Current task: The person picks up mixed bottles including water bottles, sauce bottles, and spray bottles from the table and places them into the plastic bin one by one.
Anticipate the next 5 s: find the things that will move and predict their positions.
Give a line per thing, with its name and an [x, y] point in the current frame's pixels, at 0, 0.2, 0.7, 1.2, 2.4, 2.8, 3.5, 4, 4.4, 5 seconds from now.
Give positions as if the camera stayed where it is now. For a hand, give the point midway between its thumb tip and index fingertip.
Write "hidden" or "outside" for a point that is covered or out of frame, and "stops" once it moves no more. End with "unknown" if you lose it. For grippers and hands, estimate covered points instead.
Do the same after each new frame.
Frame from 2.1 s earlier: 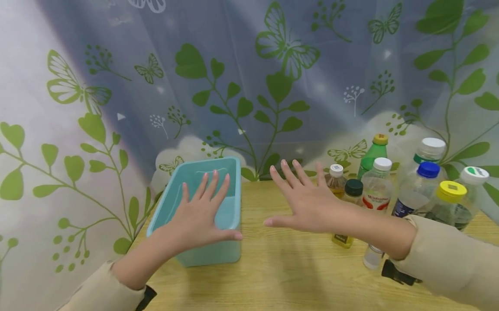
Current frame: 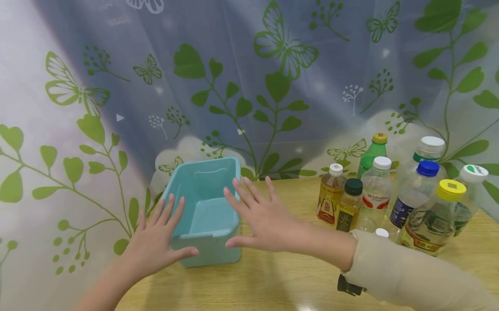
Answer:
teal plastic bin: [201, 213] [201, 213] [201, 213] [201, 213] [204, 212] [208, 211] [213, 212] [217, 213] [223, 213] [232, 214]
right hand: [227, 212] [224, 214] [220, 217] [221, 226] [225, 228] [229, 228] [237, 230] [241, 231] [246, 233] [257, 236]

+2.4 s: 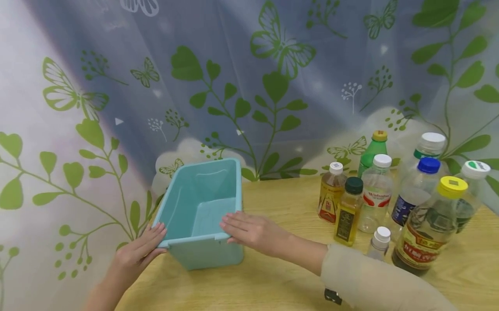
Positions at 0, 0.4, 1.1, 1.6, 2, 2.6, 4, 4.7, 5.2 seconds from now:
teal plastic bin: [203, 214] [206, 214] [212, 215] [216, 216] [222, 216] [230, 217] [256, 222] [266, 225] [272, 227]
left hand: [170, 238] [174, 238] [181, 240] [184, 240] [187, 241] [198, 244] [224, 256] [234, 262] [239, 265]
right hand: [225, 229] [230, 230] [237, 232] [241, 233] [246, 234] [257, 237] [288, 250] [301, 258] [309, 264]

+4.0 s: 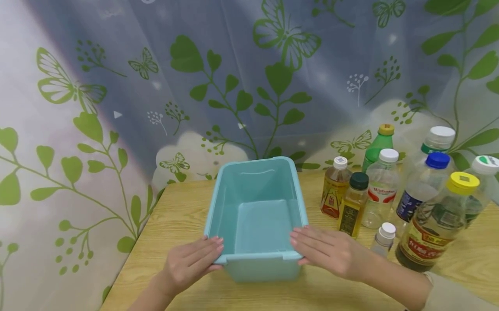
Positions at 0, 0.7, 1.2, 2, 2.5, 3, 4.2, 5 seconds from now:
teal plastic bin: [259, 219] [270, 222] [276, 225] [281, 228] stops
left hand: [227, 253] [237, 260] [242, 262] [247, 267] stops
right hand: [291, 248] [305, 256] [313, 262] [323, 270] [325, 269] [334, 266] [364, 231] [374, 223]

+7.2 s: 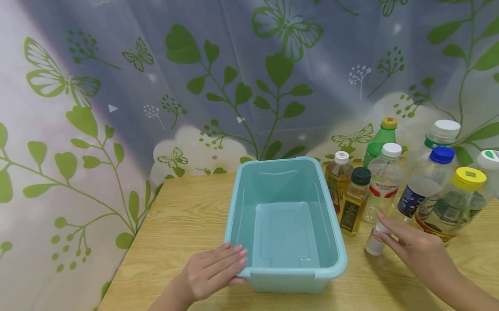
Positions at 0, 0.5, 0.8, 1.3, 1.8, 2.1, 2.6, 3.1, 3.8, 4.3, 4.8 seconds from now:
small clear bottle with white cap: [377, 239] [377, 235] [377, 233] [385, 227] [382, 218] [376, 212] [364, 198] [339, 187] [300, 185] [273, 184] [270, 190]
right hand: [370, 223] [369, 221] [370, 220] [379, 214] [378, 204] [373, 199] [362, 181] [334, 171] [289, 170] [264, 170] [258, 176]

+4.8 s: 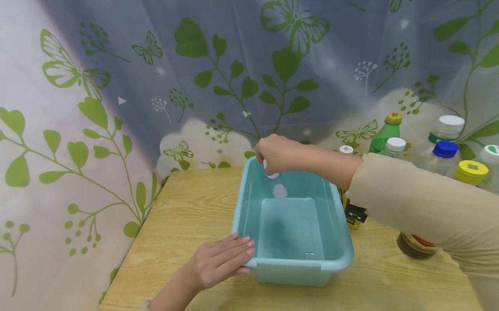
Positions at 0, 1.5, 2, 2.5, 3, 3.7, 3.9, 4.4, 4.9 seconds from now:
small clear bottle with white cap: [276, 181] [267, 192] stops
right hand: [264, 168] [265, 173] [265, 172] [257, 174] [262, 163] [276, 152] [281, 151] [298, 151] [321, 154]

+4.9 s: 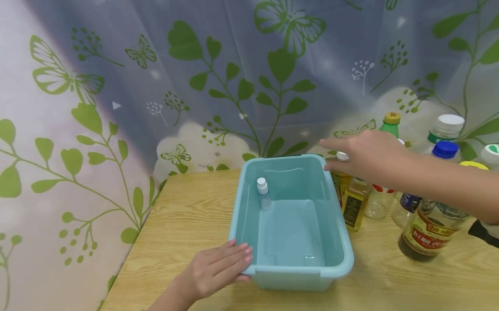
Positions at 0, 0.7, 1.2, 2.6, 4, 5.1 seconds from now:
olive oil bottle with dark green cap: [356, 202] [356, 202] [356, 202] [356, 200] [358, 186] [346, 152]
right hand: [318, 157] [344, 156] [349, 162] [347, 171] [347, 148] [337, 107]

